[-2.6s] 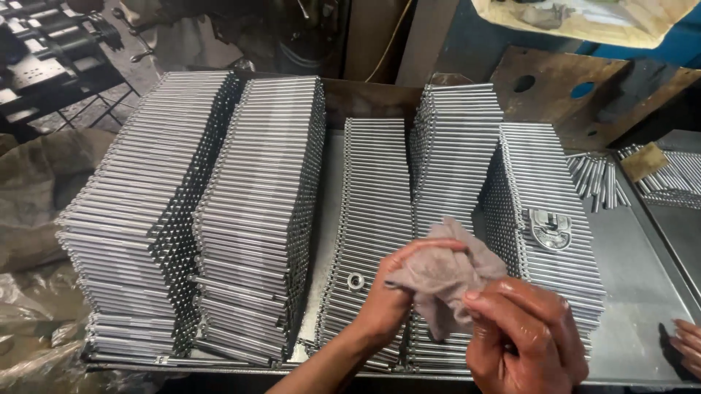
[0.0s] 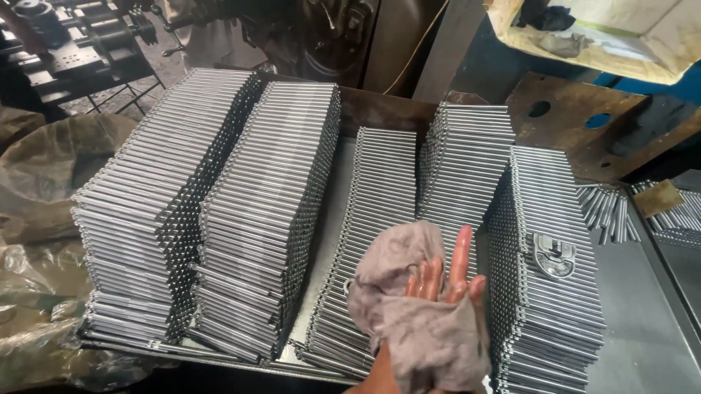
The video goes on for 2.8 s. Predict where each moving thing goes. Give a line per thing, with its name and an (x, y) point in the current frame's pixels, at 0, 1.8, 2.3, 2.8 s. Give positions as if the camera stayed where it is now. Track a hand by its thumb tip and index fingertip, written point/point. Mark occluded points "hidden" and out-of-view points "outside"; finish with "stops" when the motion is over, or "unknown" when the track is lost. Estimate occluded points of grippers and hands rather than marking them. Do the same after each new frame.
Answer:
pinkish-gray cloth rag: (418, 312) (416, 293) (409, 306) (403, 316)
left hand: (458, 298)/(454, 265) (432, 321)/(440, 298) unknown

